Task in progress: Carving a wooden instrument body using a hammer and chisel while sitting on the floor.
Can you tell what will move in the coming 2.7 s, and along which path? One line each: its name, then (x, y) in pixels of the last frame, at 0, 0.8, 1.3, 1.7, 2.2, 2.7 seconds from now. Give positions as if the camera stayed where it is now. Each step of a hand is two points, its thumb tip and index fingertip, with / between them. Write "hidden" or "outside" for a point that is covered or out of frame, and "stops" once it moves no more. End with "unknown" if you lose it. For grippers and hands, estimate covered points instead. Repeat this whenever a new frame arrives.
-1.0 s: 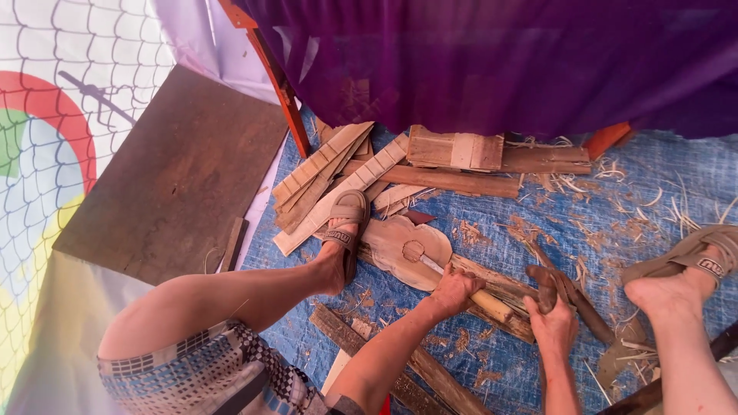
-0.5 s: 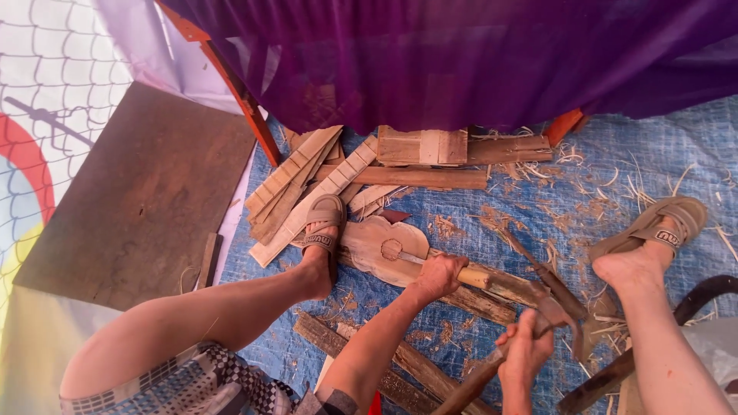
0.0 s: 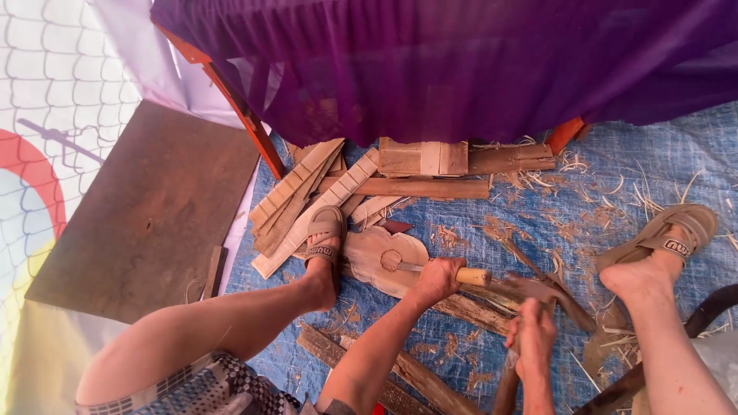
wooden-handled chisel: (445, 272) (440, 270) (436, 281) (421, 303) (437, 277) (437, 272)
left hand: (455, 277)/(458, 275) (451, 272)/(454, 269) (449, 279)/(451, 278) (430, 314)/(432, 313) (448, 289)/(454, 282) (449, 282)/(453, 274)
right hand: (532, 300)/(520, 310) (521, 298)/(513, 301) (518, 297)/(511, 308) (529, 298)/(520, 312) (523, 301)/(514, 316) (511, 306)/(507, 312)

